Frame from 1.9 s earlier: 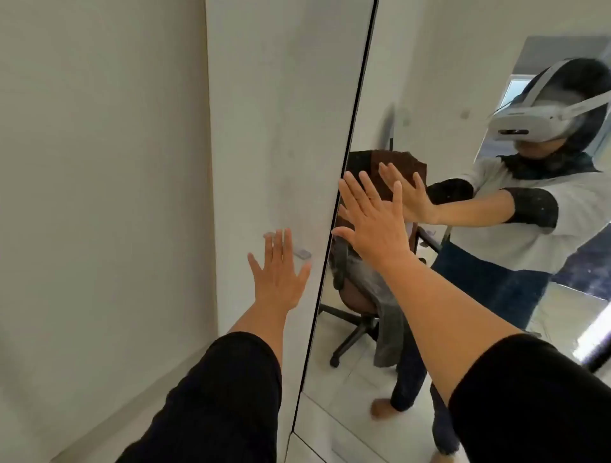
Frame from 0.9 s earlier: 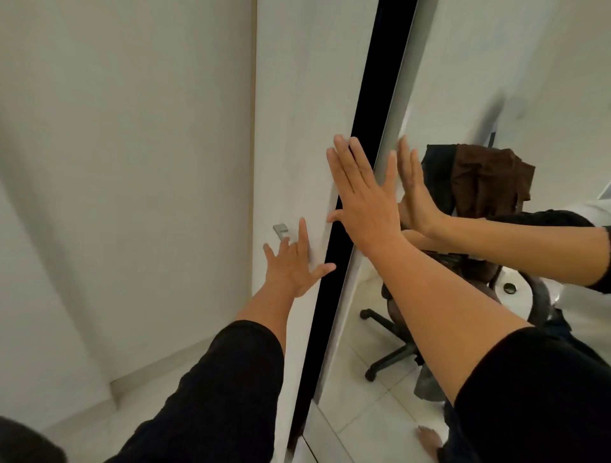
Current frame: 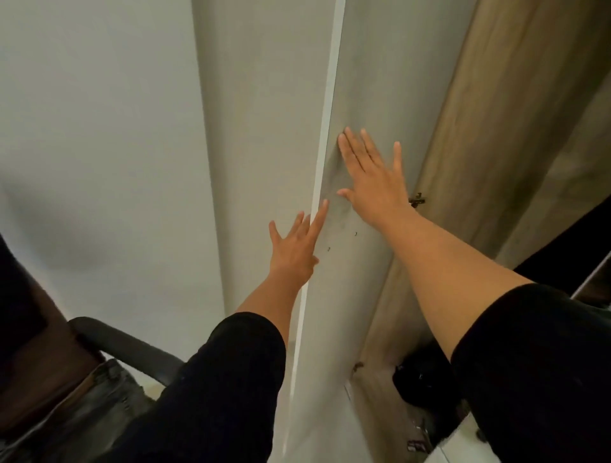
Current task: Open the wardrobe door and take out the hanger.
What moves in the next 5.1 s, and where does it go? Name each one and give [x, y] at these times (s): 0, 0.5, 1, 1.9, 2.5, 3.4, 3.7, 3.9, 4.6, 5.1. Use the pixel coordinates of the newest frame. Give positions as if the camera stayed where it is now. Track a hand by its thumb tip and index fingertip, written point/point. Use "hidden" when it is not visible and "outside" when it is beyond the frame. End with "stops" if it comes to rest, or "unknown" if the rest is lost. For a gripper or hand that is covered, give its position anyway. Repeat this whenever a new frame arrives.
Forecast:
white wardrobe door: [361, 234] [346, 176] [348, 152] [417, 31] stops
green plastic hanger: hidden hidden hidden [580, 3] [580, 3] [571, 6] outside outside [417, 19] [202, 47]
left hand: [319, 253]/[323, 200] [276, 206]/[270, 161] [290, 188]/[266, 156] [440, 55]/[439, 14] outside [565, 42]/[600, 8] [541, 34]/outside [511, 29]/outside [326, 23]/[338, 2] [163, 96]/outside
right hand: [337, 185]/[345, 131] [293, 150]/[290, 114] [300, 144]/[292, 118] [505, 26]/outside outside outside outside [573, 13]/outside [413, 72]/outside [214, 105]/outside

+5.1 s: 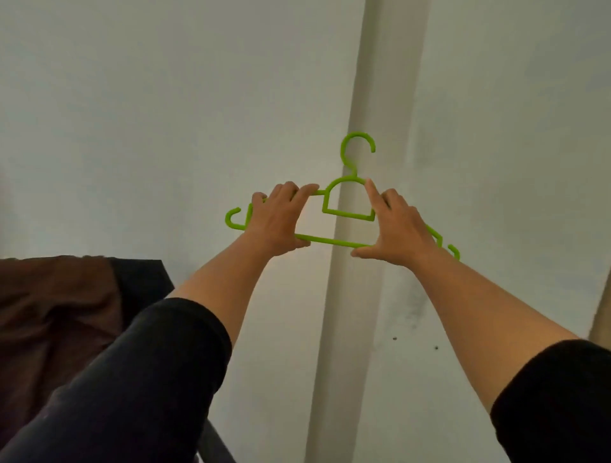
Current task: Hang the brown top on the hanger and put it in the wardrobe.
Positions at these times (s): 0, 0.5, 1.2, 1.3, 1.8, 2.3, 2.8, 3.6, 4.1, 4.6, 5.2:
green plastic hanger: [347, 210] [145, 251] [109, 242] [106, 244] [103, 257] [100, 231] [103, 191] [153, 199] [179, 208] [190, 201] [200, 224]
brown long-sleeved top: [52, 325] [52, 325] [52, 325] [52, 325] [42, 338] [46, 321] outside [112, 431] [98, 405] [113, 400] [112, 410]
left hand: [312, 241]/[315, 183] [69, 302]/[72, 215] [21, 281]/outside [22, 283]/outside outside [68, 225]/[79, 230] [70, 233]/[56, 214] [104, 280]/[98, 281] [156, 233]/[142, 227] [34, 284]/[62, 274] [46, 257]/[76, 265]
right hand: [348, 251]/[370, 177] [132, 237]/[159, 237] [125, 236]/[123, 218] [120, 238]/[119, 221] [122, 250]/[123, 235] [70, 255]/[90, 239] [97, 211]/[100, 219] [138, 229]/[147, 240] [152, 245]/[166, 243] [184, 226]/[208, 236] [192, 249]/[210, 262]

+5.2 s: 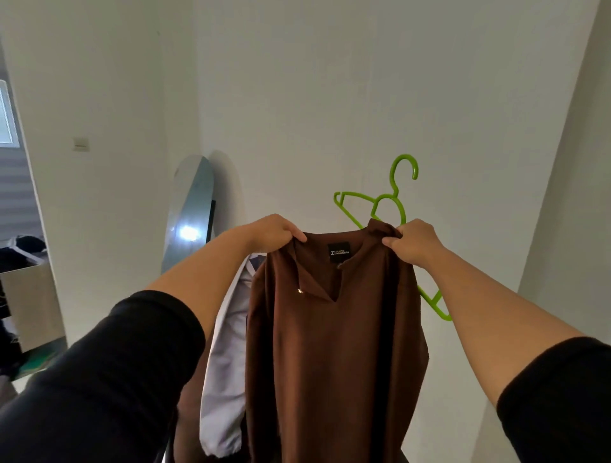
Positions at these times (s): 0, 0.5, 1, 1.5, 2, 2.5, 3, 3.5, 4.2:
green plastic hanger: [386, 216] [382, 229] [366, 233] [320, 237] [309, 240] [308, 241] [288, 236] [300, 235] [308, 221]
brown long-sleeved top: [334, 353] [284, 364] [262, 365] [266, 345] [265, 343] [274, 345] [275, 340] [293, 351] [279, 335]
left hand: [290, 237]/[304, 244] [274, 245]/[294, 230] [261, 245]/[286, 229] [302, 209]/[320, 189] [317, 186]/[323, 186] [307, 187]/[313, 186] [280, 184]/[277, 187] [261, 211]/[253, 219] [289, 179]/[297, 192]
right hand: [382, 238]/[400, 251] [402, 214]/[391, 193] [389, 214]/[369, 201] [337, 220]/[337, 226] [328, 235]/[311, 215] [354, 255]/[354, 245] [350, 253]/[359, 262] [366, 222]/[358, 213] [362, 232]/[355, 236]

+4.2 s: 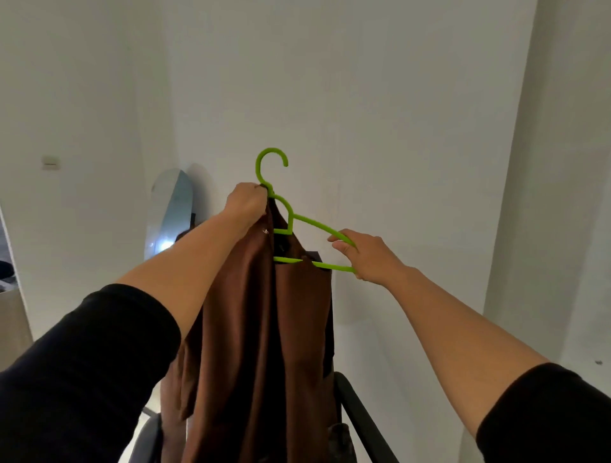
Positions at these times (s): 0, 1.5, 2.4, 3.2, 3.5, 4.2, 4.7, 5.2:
green plastic hanger: [282, 229] [238, 213] [272, 230] [298, 236] [311, 235] [327, 227] [410, 252] [606, 254]
brown long-sleeved top: [258, 344] [248, 341] [278, 341] [300, 349] [310, 352] [333, 358] [395, 394] [567, 410]
left hand: [261, 189]/[269, 202] [222, 172]/[219, 185] [263, 196]/[252, 193] [275, 206]/[264, 217] [285, 201]/[275, 208] [286, 216]/[287, 220] [368, 235]/[370, 237] [502, 230]/[495, 233]
right hand: [334, 237]/[328, 241] [306, 285]/[312, 294] [323, 225]/[317, 218] [347, 214]/[349, 204] [353, 225]/[349, 231] [375, 213]/[383, 198] [475, 238]/[470, 240] outside

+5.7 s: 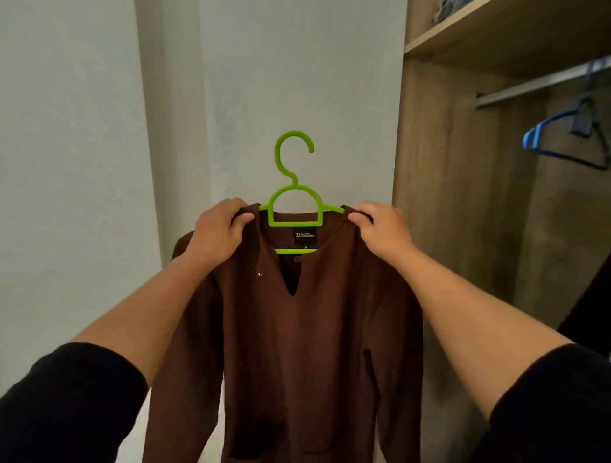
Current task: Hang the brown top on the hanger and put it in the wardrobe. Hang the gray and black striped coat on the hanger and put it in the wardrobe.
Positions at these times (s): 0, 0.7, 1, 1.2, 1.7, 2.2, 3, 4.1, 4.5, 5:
green plastic hanger: [295, 222] [353, 191] [366, 180] [362, 166] [429, 124] [486, 133] [485, 137] [470, 140] hidden hidden
blue plastic hanger: [578, 132] [578, 132] [578, 132] [578, 132] [578, 132] [572, 131] [494, 143] [385, 194] [304, 235] [49, 291]
brown long-sleeved top: [296, 344] [338, 279] [347, 267] [348, 255] [418, 227] [475, 227] [453, 240] [455, 258] [455, 258] hidden
left hand: [247, 212]/[248, 212] [329, 189]/[328, 174] [341, 207]/[345, 164] [351, 191]/[356, 150] [417, 155]/[415, 113] [471, 161]/[471, 119] [482, 138]/[481, 142] [359, 174]/[361, 179] [277, 214]/[281, 219] outside
right hand: [350, 212]/[348, 214] [388, 171]/[390, 176] [406, 160]/[412, 162] [399, 147]/[418, 127] [499, 139]/[523, 94] [552, 144]/[563, 151] [468, 189]/[473, 194] [407, 184]/[404, 172] [317, 220]/[316, 224] [72, 254]/[81, 264]

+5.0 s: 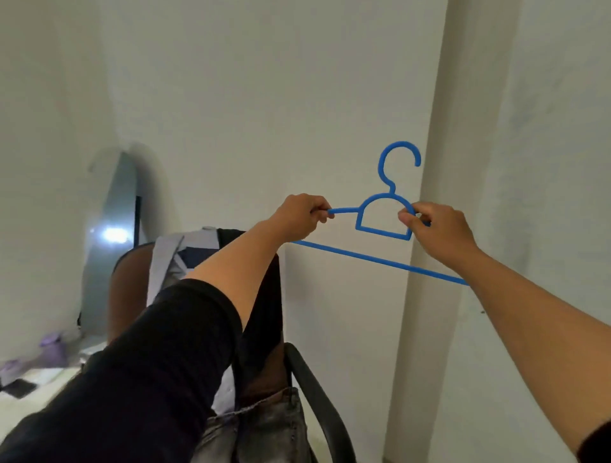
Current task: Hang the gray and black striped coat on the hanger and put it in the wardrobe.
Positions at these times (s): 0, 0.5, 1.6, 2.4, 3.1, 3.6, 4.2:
blue plastic hanger: [385, 230] [258, 231] [255, 229] [264, 230] [224, 215] [204, 193] [160, 261]
gray and black striped coat: [250, 320] [250, 320] [222, 326] [214, 328] [199, 306] [167, 296] [152, 361]
left hand: [322, 208]/[329, 214] [157, 217]/[161, 209] [207, 234]/[200, 231] [195, 222]/[192, 222] [190, 192]/[190, 200] [176, 164]/[175, 163] [118, 207]/[128, 213]
right hand: [402, 209]/[401, 217] [273, 217]/[278, 224] [264, 228]/[264, 224] [272, 219]/[275, 226] [236, 205]/[238, 213] [220, 187]/[218, 195] [153, 298]/[160, 279]

